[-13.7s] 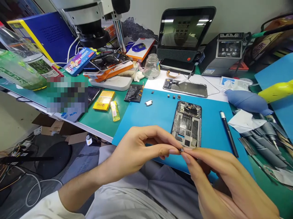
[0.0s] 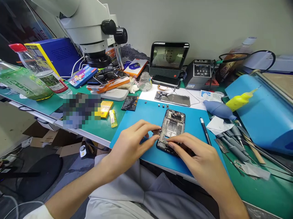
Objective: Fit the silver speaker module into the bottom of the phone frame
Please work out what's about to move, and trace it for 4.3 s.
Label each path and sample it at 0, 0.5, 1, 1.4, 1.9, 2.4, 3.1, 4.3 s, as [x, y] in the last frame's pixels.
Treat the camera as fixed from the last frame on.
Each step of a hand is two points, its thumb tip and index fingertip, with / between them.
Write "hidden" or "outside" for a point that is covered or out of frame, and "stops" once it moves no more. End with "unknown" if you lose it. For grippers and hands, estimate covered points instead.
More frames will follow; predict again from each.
silver speaker module: [165, 139] [166, 146] [165, 152] [174, 144] [170, 143] [173, 142] [172, 145] [171, 146]
left hand: [162, 136]/[158, 130] [166, 152]/[163, 135] [166, 156]/[161, 141] [156, 143]/[159, 144] [162, 142]/[164, 139] [162, 138]/[166, 140] [162, 138]/[171, 139] [166, 144]/[173, 137]
right hand: [168, 143]/[168, 142] [178, 147]/[169, 139] unknown

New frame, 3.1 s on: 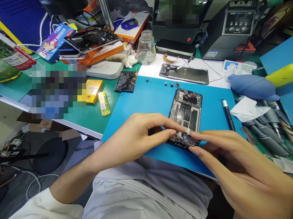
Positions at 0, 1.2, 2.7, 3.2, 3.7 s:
left hand: [174, 131]/[186, 132] [178, 139]/[191, 129] [176, 135]/[185, 133] [176, 133]/[188, 132] [177, 132]/[178, 135]
right hand: [189, 143]/[189, 134] [184, 152]/[194, 138] [191, 151]/[200, 139] [189, 150]/[197, 142] [191, 136]/[189, 135]

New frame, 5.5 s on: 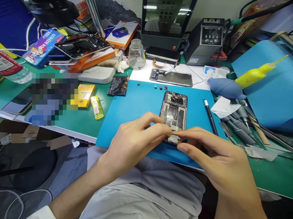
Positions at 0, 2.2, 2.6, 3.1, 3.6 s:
silver speaker module: [173, 139] [199, 138] [180, 142] [176, 141] [167, 135]
left hand: [163, 129]/[169, 134] [160, 131]/[165, 127] [153, 126]/[165, 125] [152, 134]/[167, 116] [169, 148]/[174, 128]
right hand: [175, 139]/[173, 134] [194, 149]/[201, 133] [190, 154]/[193, 142] [182, 152]/[187, 139] [174, 149]/[179, 135]

